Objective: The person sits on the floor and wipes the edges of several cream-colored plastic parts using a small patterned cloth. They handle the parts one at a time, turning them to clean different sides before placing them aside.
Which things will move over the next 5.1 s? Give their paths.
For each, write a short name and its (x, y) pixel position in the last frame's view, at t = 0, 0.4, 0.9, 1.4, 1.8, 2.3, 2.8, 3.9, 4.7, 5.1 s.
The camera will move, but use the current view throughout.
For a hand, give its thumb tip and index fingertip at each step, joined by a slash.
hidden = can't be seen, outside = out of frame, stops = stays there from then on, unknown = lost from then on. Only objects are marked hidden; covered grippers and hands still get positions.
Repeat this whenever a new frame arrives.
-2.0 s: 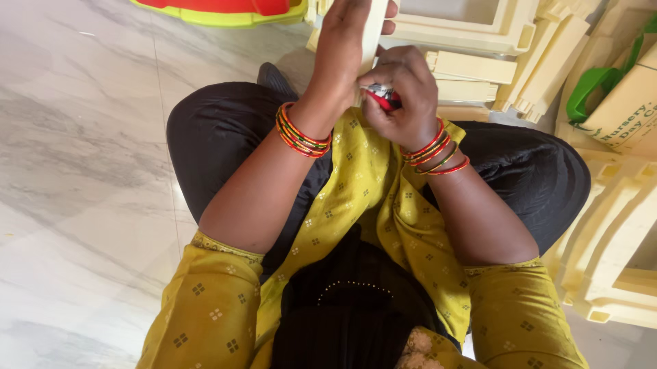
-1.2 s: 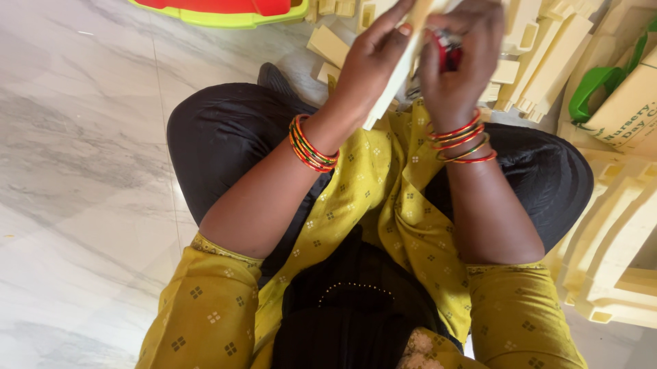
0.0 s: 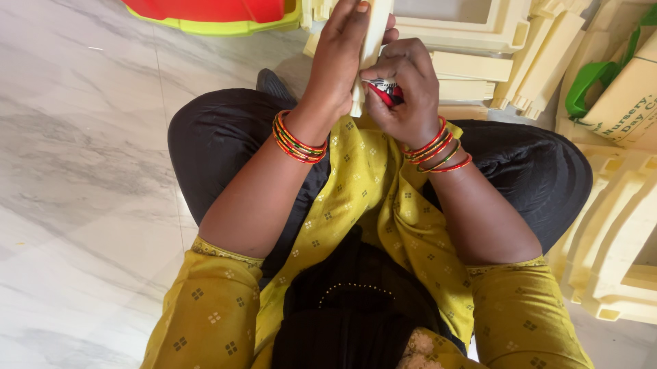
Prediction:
cream plastic bar: (372, 43) (390, 54) (377, 43) (402, 60) (394, 57) (383, 46) (389, 50) (391, 48) (365, 24) (364, 21)
red, black and white patterned cloth: (386, 92) (416, 62) (391, 96) (445, 49) (427, 61) (398, 87) (414, 69) (418, 71) (383, 92) (367, 92)
left hand: (361, 8)/(378, 5) (389, 22)/outside (370, 5)/outside (405, 39)/(407, 4) (395, 29)/outside (384, 9)/outside (393, 20)/outside (388, 17)/outside (352, 11)/outside (346, 15)/outside
right hand: (369, 85)/(372, 71) (398, 49)/(405, 38) (378, 89)/(374, 82) (434, 32)/(437, 19) (415, 50)/(418, 36) (385, 77)/(384, 66) (402, 61)/(405, 46) (410, 58)/(408, 47) (369, 80)/(370, 59) (354, 91)/(355, 66)

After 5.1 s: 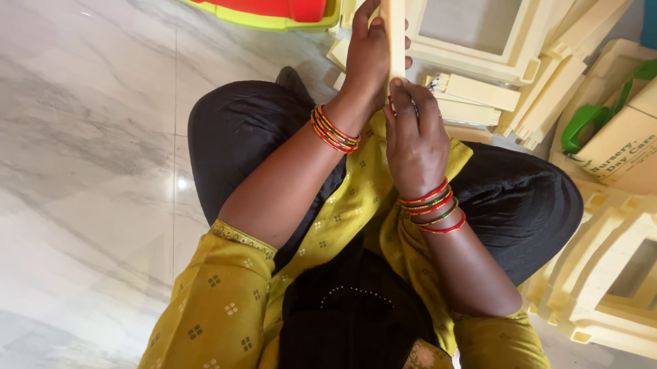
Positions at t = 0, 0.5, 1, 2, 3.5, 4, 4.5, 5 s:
cream plastic bar: (395, 33) (405, 50) (395, 54) (394, 47) (399, 50) (398, 59) (399, 55) (406, 51)
red, black and white patterned cloth: (402, 106) (426, 117) (435, 88) (443, 96) (401, 121) (408, 126) (420, 117) (421, 112)
left hand: (380, 23)/outside (394, 16)/(405, 13) (411, 16)/(398, 17) (381, 1)/(401, 15) (376, 7)/(397, 22) (412, 9)/(407, 27) (386, 8)/(402, 25) (385, 16)/(403, 22)
right hand: (389, 102)/(398, 78) (426, 90)/(433, 80) (393, 108)/(394, 88) (405, 120)/(398, 99) (408, 116)/(406, 88) (401, 109)/(410, 83) (438, 99)/(438, 84) (432, 95)/(432, 80)

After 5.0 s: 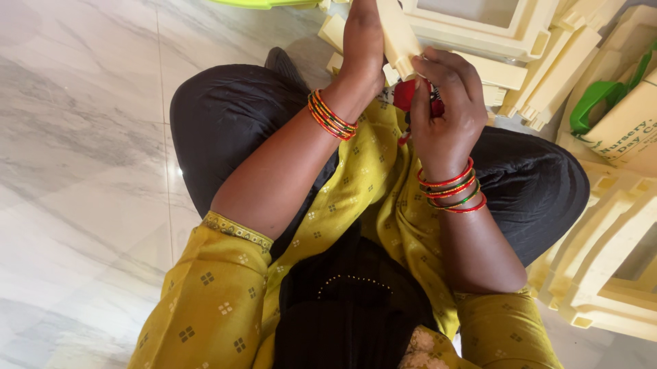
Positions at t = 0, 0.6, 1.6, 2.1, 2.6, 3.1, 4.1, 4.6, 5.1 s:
red, black and white patterned cloth: (413, 97) (426, 97) (420, 90) (431, 97) (453, 96) (440, 105) (437, 99) (443, 89) (434, 91)
left hand: outside outside/(393, 2) outside/(388, 1) outside outside outside outside outside outside
right hand: (424, 79)/(422, 63) (441, 83)/(455, 66) (427, 87)/(428, 69) (443, 76)/(446, 63) (435, 76)/(448, 75) (453, 60)/(461, 67) (434, 81)/(442, 66) (437, 73)/(467, 67) (436, 77)/(459, 78)

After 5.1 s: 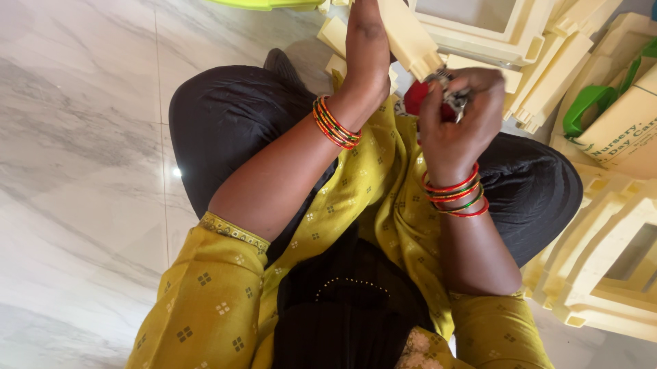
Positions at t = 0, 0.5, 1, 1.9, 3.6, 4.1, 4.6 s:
cream plastic bar: (407, 33) (403, 32) (415, 8) outside outside hidden hidden
red, black and white patterned cloth: (429, 97) (422, 99) (418, 99) (441, 51) stops
left hand: outside/(396, 3) outside/(385, 5) outside outside outside outside outside
right hand: (436, 83)/(459, 84) (430, 82)/(447, 81) (430, 80)/(431, 67) outside unknown

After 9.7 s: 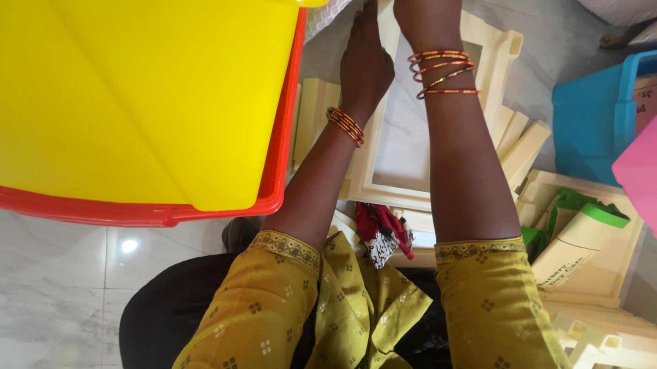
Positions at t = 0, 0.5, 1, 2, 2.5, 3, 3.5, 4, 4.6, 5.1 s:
cream plastic bar: hidden (386, 22) (386, 25) (388, 3) (383, 30) (383, 30) (383, 30) hidden hidden hidden
left hand: (376, 49)/outside (398, 55)/(362, 10) (389, 53)/(359, 11) (393, 42)/outside (393, 88)/(380, 41) (382, 179)/(394, 153) (467, 252)/(468, 234) outside outside outside

